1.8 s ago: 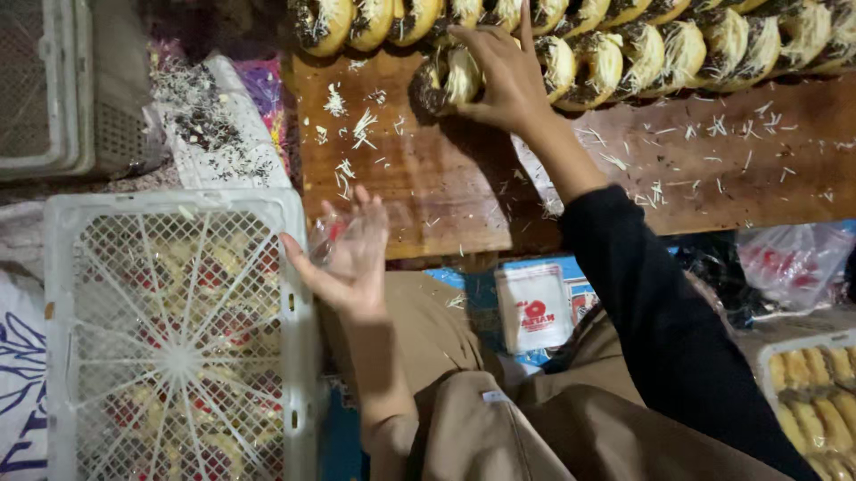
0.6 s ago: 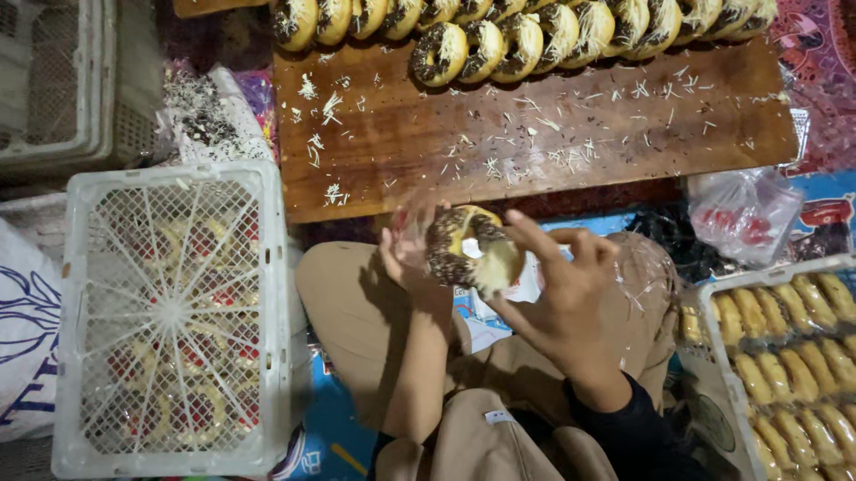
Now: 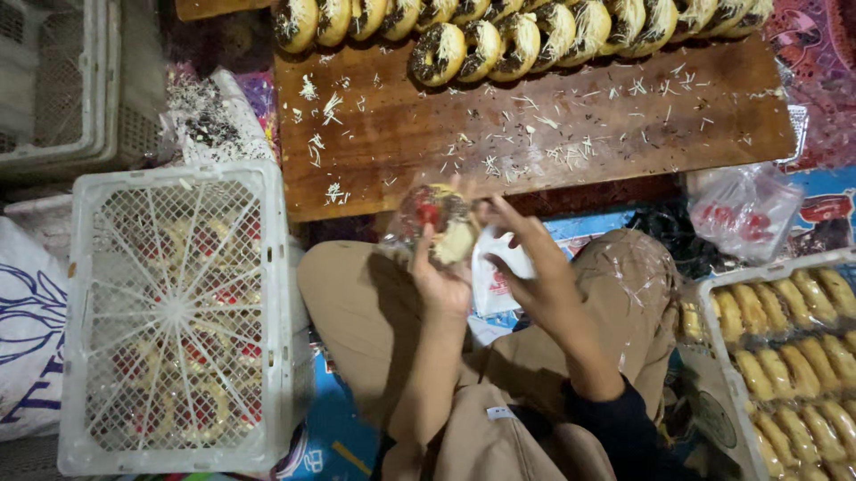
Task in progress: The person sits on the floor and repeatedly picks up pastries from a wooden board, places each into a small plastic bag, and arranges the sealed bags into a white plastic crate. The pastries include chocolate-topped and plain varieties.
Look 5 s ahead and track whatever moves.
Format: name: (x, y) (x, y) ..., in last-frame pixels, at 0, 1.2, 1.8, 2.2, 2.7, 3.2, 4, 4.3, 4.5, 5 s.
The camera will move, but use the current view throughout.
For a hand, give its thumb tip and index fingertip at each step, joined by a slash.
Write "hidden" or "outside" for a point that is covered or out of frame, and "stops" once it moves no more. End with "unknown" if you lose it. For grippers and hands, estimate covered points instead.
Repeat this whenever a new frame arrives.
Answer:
chocolate and cheese donut: (443, 226) (472, 279) (409, 307) (449, 233) stops
chocolate and cheese donut: (437, 55) (437, 55) (437, 55) (437, 55) (437, 55) (437, 55) (416, 91) (408, 180) (416, 205) (502, 279)
clear bag with red logo: (428, 223) (476, 278) (409, 308) (449, 234) stops
clear bag with red logo: hidden hidden hidden (504, 273) (507, 265) (563, 215) (340, 168) (410, 191) (411, 206) (497, 284)
left hand: (435, 231)/(452, 193) (454, 289)/(449, 288) (383, 310)/(376, 321) (423, 230)/(414, 236) (492, 233)/(463, 209) (549, 263)/(549, 231) (287, 179)/(317, 146) (352, 199)/(375, 155) (390, 211)/(417, 157) (469, 281)/(456, 258)
right hand: (487, 262)/(506, 198) (582, 224)/(577, 195) (438, 309)/(439, 317) (511, 261)/(509, 242) (521, 262)/(517, 258) (534, 235)/(540, 191) (439, 132)/(458, 83) (430, 230)/(455, 184) (442, 249)/(452, 192) (506, 301)/(494, 291)

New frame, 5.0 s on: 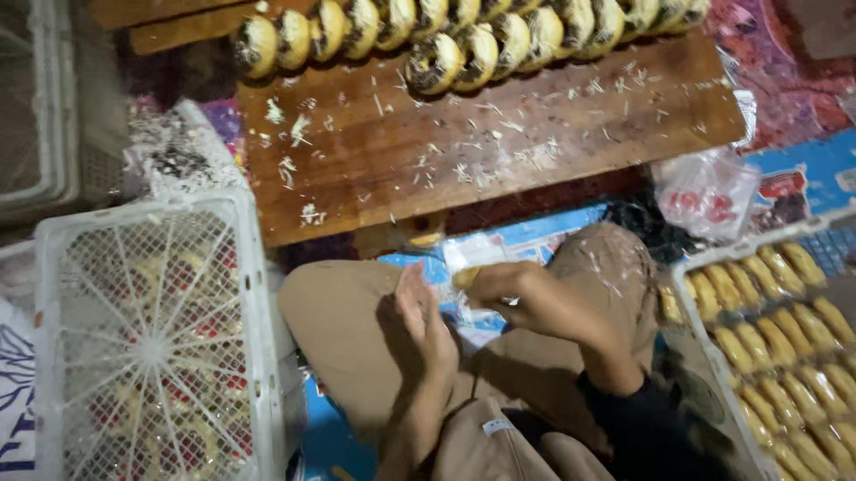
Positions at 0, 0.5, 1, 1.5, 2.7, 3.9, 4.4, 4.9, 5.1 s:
chocolate and cheese donut: (471, 279) (528, 272) (449, 313) (381, 321) (420, 229) stops
chocolate and cheese donut: (433, 64) (433, 64) (433, 64) (433, 64) (433, 64) (433, 64) (433, 64) (427, 156) (397, 194)
clear bag with red logo: (468, 285) (512, 273) (441, 320) (381, 324) (420, 230) stops
clear bag with red logo: (476, 257) (476, 257) (476, 257) (476, 257) (481, 273) (373, 161) (320, 183) (344, 175) (389, 198)
left hand: (441, 284)/(428, 264) (497, 310)/(491, 303) (414, 292)/(409, 287) (361, 334)/(355, 344) (473, 250)/(475, 246) (328, 167)/(335, 122) (291, 179)/(304, 162) (299, 185)/(324, 155) (338, 202)/(356, 162)
right hand: (479, 300)/(467, 292) (517, 318)/(507, 304) (550, 291)/(527, 248) (416, 323)/(419, 334) (494, 266)/(491, 256) (387, 209)/(363, 183) (433, 113)/(446, 65) (435, 173)/(457, 139) (403, 219)/(429, 183)

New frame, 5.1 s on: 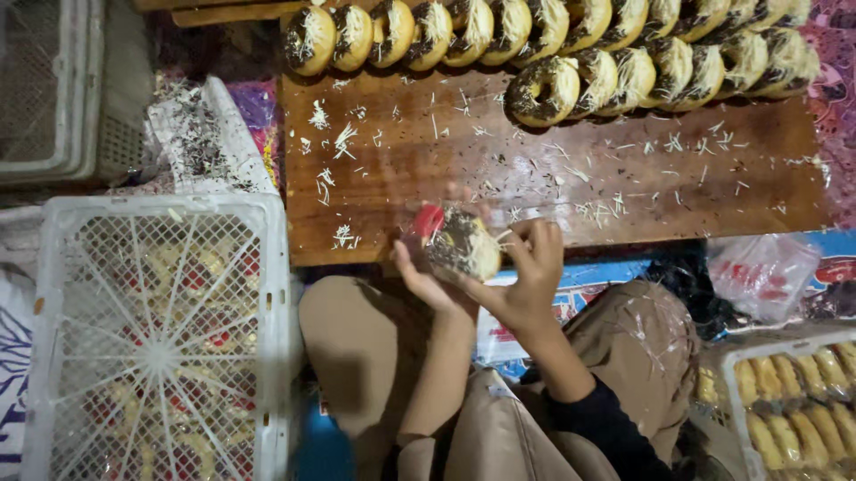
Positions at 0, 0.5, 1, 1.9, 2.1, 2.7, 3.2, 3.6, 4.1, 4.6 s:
chocolate and cheese donut: hidden hidden hidden hidden hidden hidden hidden (445, 258) (440, 256) (614, 395)
chocolate and cheese donut: (464, 263) (464, 263) (464, 263) (464, 263) (464, 263) (464, 263) (477, 268) (444, 261) (438, 258) (663, 433)
chocolate and cheese donut: (459, 243) (458, 260) (495, 326) (542, 440) (513, 443) (371, 365) (788, 395) (752, 380) (767, 391) (767, 391)
clear bag with red logo: hidden hidden hidden hidden hidden hidden hidden (447, 258) (443, 257) (613, 395)
clear bag with red logo: (463, 264) (463, 264) (463, 264) (463, 264) (463, 264) (463, 264) (479, 270) (446, 262) (440, 260) (662, 433)
clear bag with red logo: (443, 235) (444, 254) (488, 322) (538, 429) (510, 445) (372, 366) (778, 398) (751, 381) (769, 394) (769, 394)
left hand: (391, 239)/(417, 194) (464, 272)/(491, 225) (457, 315)/(461, 296) (511, 476)/(512, 471) (473, 396)/(467, 383) (348, 370)/(346, 375) (482, 285)/(465, 253) (458, 278)/(431, 259) (449, 278)/(427, 259) (662, 425)/(656, 391)
right hand: (462, 273)/(500, 240) (508, 309)/(507, 275) (535, 368)/(524, 346) (637, 316)/(637, 297) (612, 357)/(611, 308) (448, 359)/(447, 348) (765, 419)/(813, 411) (755, 391)/(770, 392) outside (667, 446)/(702, 410)

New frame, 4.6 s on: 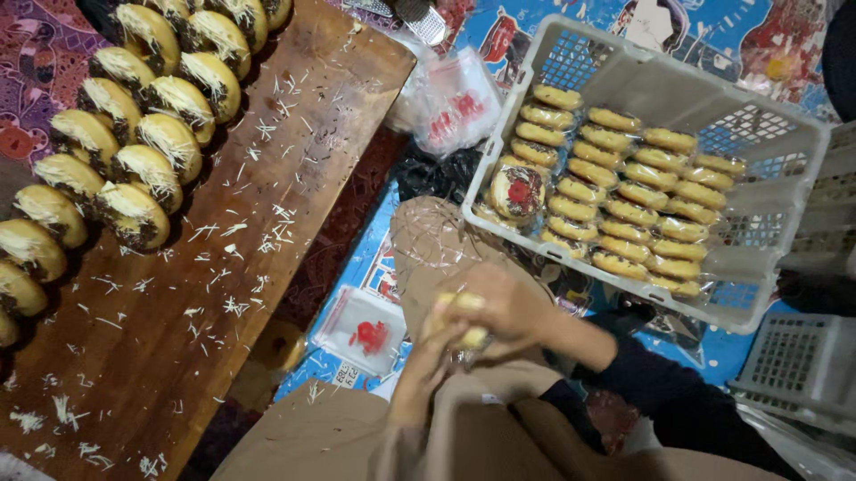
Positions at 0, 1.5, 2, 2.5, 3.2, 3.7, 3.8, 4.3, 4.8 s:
chocolate and cheese donut: (461, 306) (563, 133) stops
chocolate and cheese donut: (463, 334) (450, 266) (560, 185) hidden hidden hidden hidden hidden hidden
chocolate and cheese donut: (134, 215) (134, 215) (134, 215) (134, 215) (134, 215) (134, 215) (134, 215) (159, 332) (182, 456)
clear bag with red logo: (461, 306) (565, 133) stops
clear bag with red logo: (463, 335) (455, 267) (560, 185) hidden hidden hidden hidden hidden hidden
clear bag with red logo: (362, 331) (362, 331) (362, 331) (368, 340) (348, 253) (261, 357) (191, 395) (141, 409) (193, 431)
left hand: (464, 324)/(458, 288) (405, 256)/(441, 239) (331, 364)/(350, 335) (341, 418)/(338, 404) (345, 318)/(335, 296) (171, 388)/(191, 355) (121, 433)/(141, 413) outside/(64, 445) outside/(141, 426)
right hand: (461, 350)/(445, 308) (467, 266)/(467, 208) (545, 160)/(551, 154) (356, 351)/(341, 342) (368, 307)/(343, 296) (258, 430)/(188, 406) (223, 388)/(152, 367) (167, 369)/(113, 317) outside/(118, 475)

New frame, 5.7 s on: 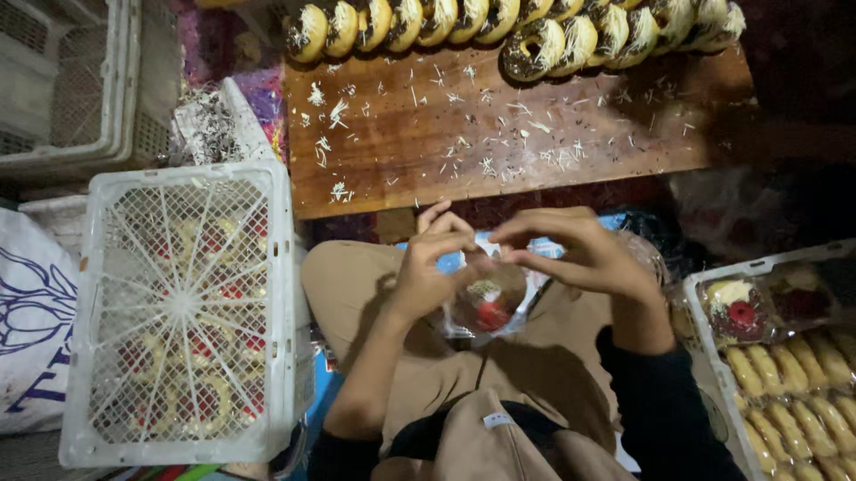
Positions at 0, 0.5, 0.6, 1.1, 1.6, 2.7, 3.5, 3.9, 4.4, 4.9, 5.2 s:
chocolate and cheese donut: (487, 297) (445, 262) (454, 270) (427, 270) (407, 278) hidden hidden hidden hidden hidden hidden
chocolate and cheese donut: (532, 49) (532, 49) (532, 49) (532, 49) (532, 49) (532, 49) (507, 102) (469, 192) (445, 189) (511, 301) (499, 247)
clear bag with red logo: (487, 295) (455, 256) (458, 265) (429, 265) (408, 274) hidden hidden hidden hidden hidden hidden
clear bag with red logo: (492, 281) (492, 281) (492, 281) (492, 281) (495, 280) (544, 238) (384, 164) (445, 193) (431, 188) (510, 299) (499, 248)
left hand: (487, 260)/(485, 256) (454, 293)/(445, 281) (452, 307)/(453, 287) (394, 237)/(397, 239) (387, 284)/(382, 293) (571, 278)/(580, 264) (349, 143)/(374, 124) (406, 182)/(422, 151) (446, 194)/(469, 162) (508, 246)/(506, 248) (510, 280)/(504, 274)
right hand: (514, 263)/(500, 240) (470, 307)/(466, 295) (481, 303)/(472, 290) (462, 236)/(461, 229) (477, 277)/(479, 271) (554, 261)/(551, 216) (503, 101)/(522, 27) (465, 203)/(489, 129) (492, 214)/(475, 147) (540, 266)/(523, 203) (523, 288)/(525, 265)

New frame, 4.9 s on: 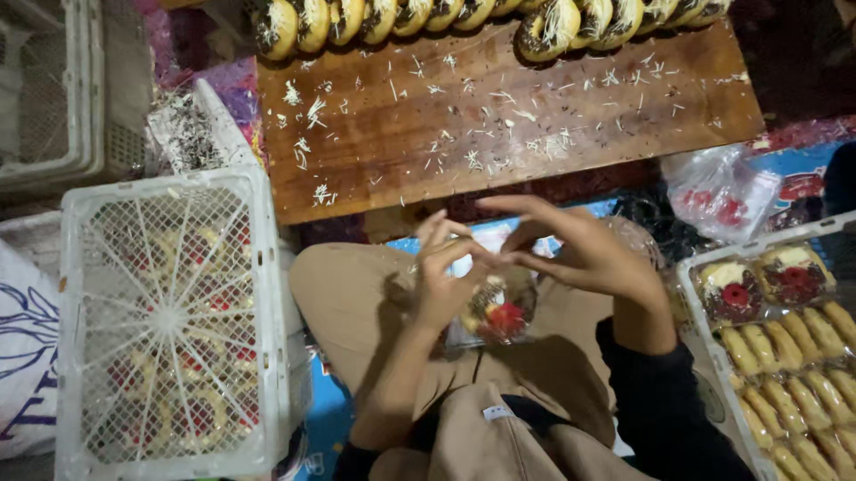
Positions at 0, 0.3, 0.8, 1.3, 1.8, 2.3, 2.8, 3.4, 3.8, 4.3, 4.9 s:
chocolate and cheese donut: hidden hidden hidden hidden (416, 233) (452, 224) (749, 269) (833, 251) (835, 242) stops
chocolate and cheese donut: (498, 305) (482, 251) (437, 308) (387, 323) (423, 284) (459, 243) (769, 300) (837, 278) hidden hidden hidden
clear bag with red logo: hidden hidden hidden hidden (419, 234) (452, 223) (749, 269) (832, 253) (837, 245) stops
clear bag with red logo: (496, 302) (483, 252) (437, 311) (387, 324) (423, 285) (461, 242) (772, 305) (837, 278) hidden hidden hidden
clear bag with red logo: (487, 273) (487, 273) (487, 273) (487, 273) (487, 273) (487, 273) (487, 273) (487, 273) (487, 273) (488, 267) (531, 249)
left hand: (487, 252)/(486, 253) (486, 290)/(478, 285) (393, 269)/(395, 271) (363, 344)/(357, 343) (396, 226)/(390, 227) (460, 250)/(431, 226) (664, 317)/(712, 321) (494, 299)/(494, 283) (481, 298)/(478, 276) (493, 280)/(485, 265) (552, 281)/(561, 263)
right hand: (518, 272)/(496, 209) (501, 296)/(501, 274) (519, 268)/(503, 232) (416, 329)/(421, 334) (446, 216)/(459, 224) (472, 250)/(474, 224) (830, 302)/(815, 297) outside (764, 229)/(783, 218) (491, 255)/(493, 244) (520, 277)/(513, 242)

